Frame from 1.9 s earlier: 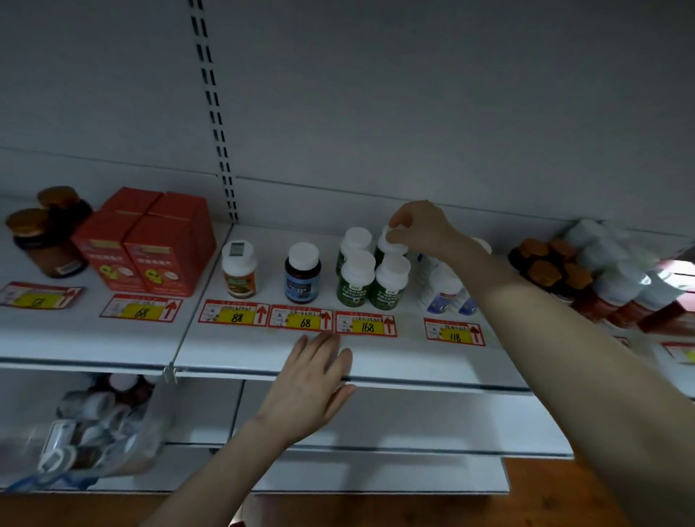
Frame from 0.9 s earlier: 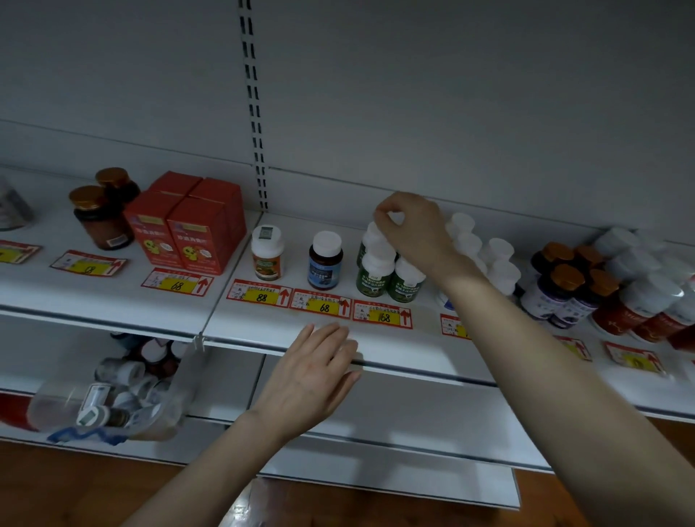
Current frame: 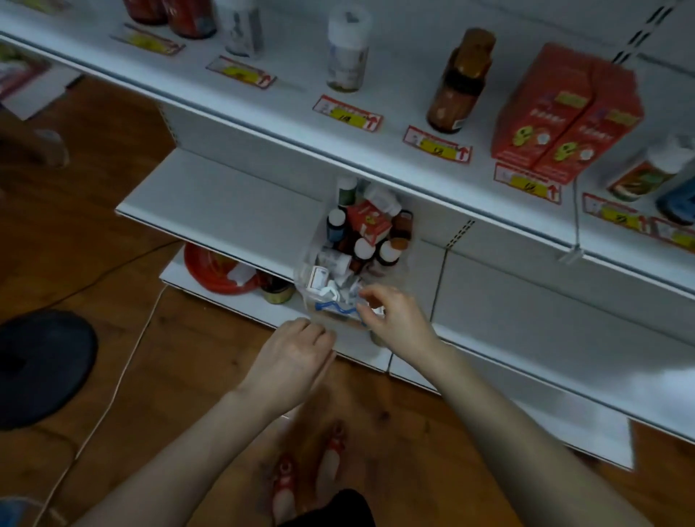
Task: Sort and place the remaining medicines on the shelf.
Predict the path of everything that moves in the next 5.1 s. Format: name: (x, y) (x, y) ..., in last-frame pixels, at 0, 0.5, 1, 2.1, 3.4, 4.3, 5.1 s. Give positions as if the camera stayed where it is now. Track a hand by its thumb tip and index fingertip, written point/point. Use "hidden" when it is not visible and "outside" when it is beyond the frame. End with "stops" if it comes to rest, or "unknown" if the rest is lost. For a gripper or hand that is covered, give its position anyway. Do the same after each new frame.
white jar with gray label: hidden (360, 286) (358, 286) (356, 279) (408, 312) (98, 185) (118, 79)
white jar with gold label: (335, 261) (335, 261) (328, 251) (325, 252) (276, 255) outside outside
left hand: (333, 347)/(323, 348) (320, 294)/(316, 293) (327, 271)/(330, 269) (320, 264)/(318, 236) (298, 207)/(317, 217) outside outside/(9, 89)
right hand: (357, 301)/(357, 294) (364, 291)/(369, 293) (366, 293)/(369, 284) (349, 283)/(364, 265) (422, 387)/(441, 201) (156, 149)/(120, 89) (138, 84)/(145, 33)

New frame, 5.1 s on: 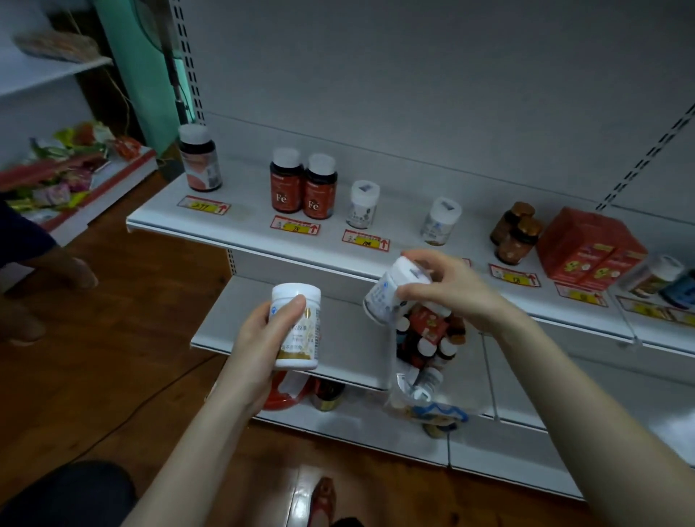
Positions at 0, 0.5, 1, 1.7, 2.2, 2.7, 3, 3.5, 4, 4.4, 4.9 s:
white jar with gray label: (395, 290) (400, 211) (390, 209) stops
white jar with gold label: (295, 326) (306, 251) (303, 234) (320, 221) (350, 225) (450, 245) (487, 227) (470, 227) stops
left hand: (303, 300)/(311, 301) (311, 225)/(319, 229) (308, 205)/(315, 214) (313, 191)/(331, 201) (355, 206)/(353, 197) (416, 261)/(405, 246) (417, 287)/(403, 279) (416, 285)/(402, 278) (416, 285)/(402, 275) (431, 301)/(421, 294) (430, 402)/(419, 400)
right hand: (397, 288)/(396, 258) (403, 213)/(401, 178) (395, 211)/(392, 181) (394, 214)/(390, 184) (348, 182)/(346, 192) (457, 228)/(462, 217) (486, 221)/(495, 217) (470, 224)/(478, 221) (466, 229)/(481, 204) (505, 225)/(497, 220) (497, 375)/(494, 372)

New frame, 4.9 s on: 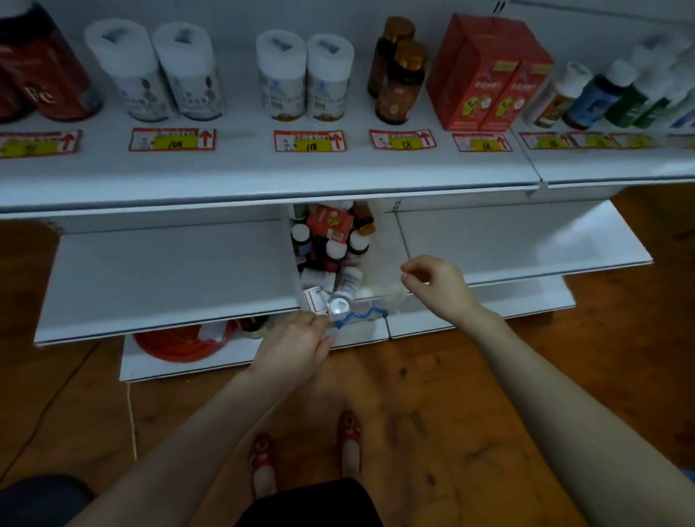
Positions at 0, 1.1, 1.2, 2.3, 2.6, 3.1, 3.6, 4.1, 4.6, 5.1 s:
white jar with gold label: (349, 283) (350, 283) (349, 283) (379, 264) (403, 238) (447, 152) (387, 148) (294, 5) outside (280, 23)
white bottle with orange and green label: (339, 308) (343, 306) (344, 304) (336, 288) (347, 274) (388, 260) (354, 251) (215, 171) (191, 110) (206, 100)
left hand: (332, 332)/(324, 329) (340, 291)/(328, 283) (339, 288)/(326, 280) (351, 284)/(325, 278) (362, 259)/(331, 257) (392, 197)/(374, 180) (394, 207)/(348, 162) (262, 131)/(212, 112) (223, 91)/(196, 57) (247, 83)/(213, 56)
right hand: (403, 273)/(400, 268) (350, 277)/(359, 278) (345, 276)/(355, 279) (373, 275)/(381, 239) (401, 250)/(409, 187) (476, 173)/(433, 108) (401, 86)/(385, 87) outside outside (265, 15)/outside

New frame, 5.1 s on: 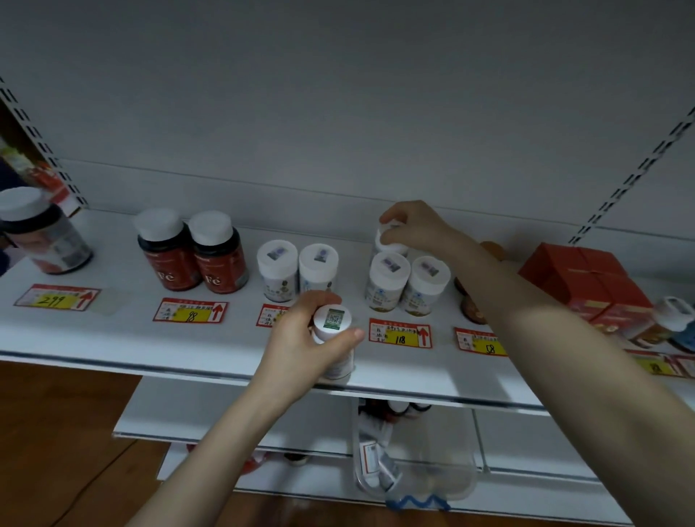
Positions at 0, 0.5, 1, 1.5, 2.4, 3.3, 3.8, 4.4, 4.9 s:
white bottle with orange and green label: (335, 343) (337, 334) (365, 332) (416, 367) (268, 345) (642, 482) outside outside (662, 272)
left hand: (367, 328)/(345, 303) (348, 305)/(340, 287) (354, 278)/(375, 285) (415, 304)/(440, 320) (278, 405)/(271, 333) outside/(643, 479) outside (644, 449)/(649, 410) (682, 438)/(665, 405)
right hand: (381, 237)/(378, 220) (379, 237)/(379, 222) (389, 266)/(384, 264) (429, 306)/(418, 320) (262, 284)/(259, 302) (684, 424)/(664, 443) outside outside (665, 251)/(653, 243)

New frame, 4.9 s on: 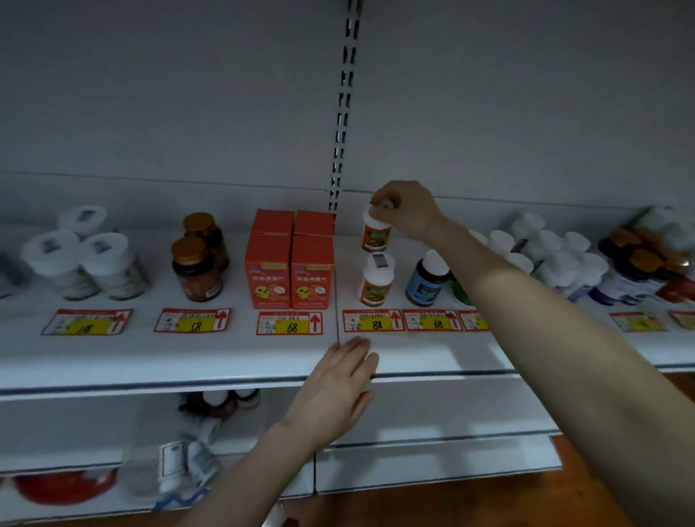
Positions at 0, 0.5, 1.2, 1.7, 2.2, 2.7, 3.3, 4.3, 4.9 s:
white bottle with orange and green label: (377, 228) (367, 252) stops
white bottle with orange and green label: (170, 462) (170, 462) (170, 462) (170, 462) (170, 462) (170, 462) (170, 462) (172, 451) outside
white jar with gray label: (202, 461) (202, 461) (202, 461) (202, 461) (202, 461) (202, 461) (198, 470) (218, 444) (145, 456)
left hand: (372, 391)/(373, 360) (373, 387)/(374, 358) (372, 386)/(374, 359) (383, 390)/(384, 373) (217, 502)/(225, 479) outside (168, 450)/(180, 431) (161, 452)/(173, 422) outside/(2, 487)
right hand: (370, 207)/(370, 200) (362, 236)/(362, 229) (364, 238)/(363, 231) (373, 222)/(368, 223) (243, 352)/(247, 343) (184, 477)/(195, 465) (202, 471)/(215, 466) (208, 462)/(221, 445) (112, 496)/(141, 462)

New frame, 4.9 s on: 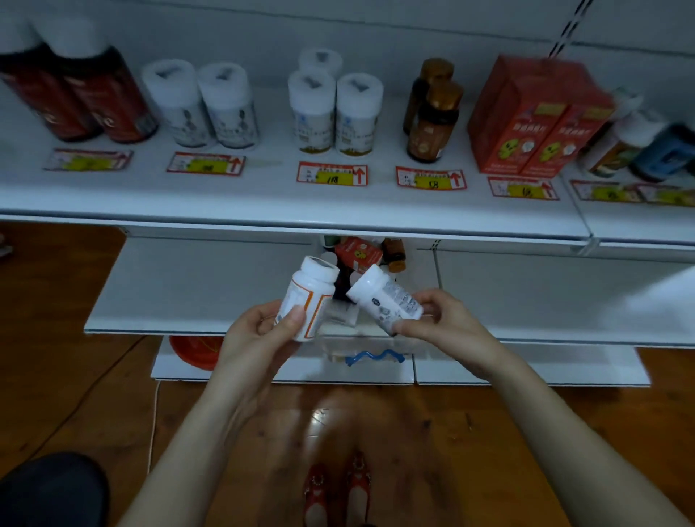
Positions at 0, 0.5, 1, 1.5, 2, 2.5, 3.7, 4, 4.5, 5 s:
white bottle with orange and green label: (307, 299) (257, 288) (216, 289) (178, 273) (43, 272) outside outside (3, 90) (7, 91) (16, 63)
white jar with gray label: (386, 301) (417, 272) (414, 245) (352, 225) (188, 214) (66, 160) (197, 47) (192, 57) (193, 55) outside
left hand: (301, 310)/(300, 305) (297, 306)/(298, 285) (250, 310)/(271, 281) (219, 289)/(235, 258) (109, 271)/(103, 249) (4, 195)/(14, 169) (47, 110)/(58, 104) (56, 108)/(60, 104) (62, 116)/(66, 109) (53, 95)/(42, 71)
right hand: (388, 323)/(400, 300) (382, 343)/(407, 266) (402, 343)/(399, 236) (340, 307)/(349, 177) (178, 286)/(174, 150) (53, 88)/(51, 96) (180, 21)/(185, 21) (180, 45)/(183, 43) (181, 50)/(185, 43) outside

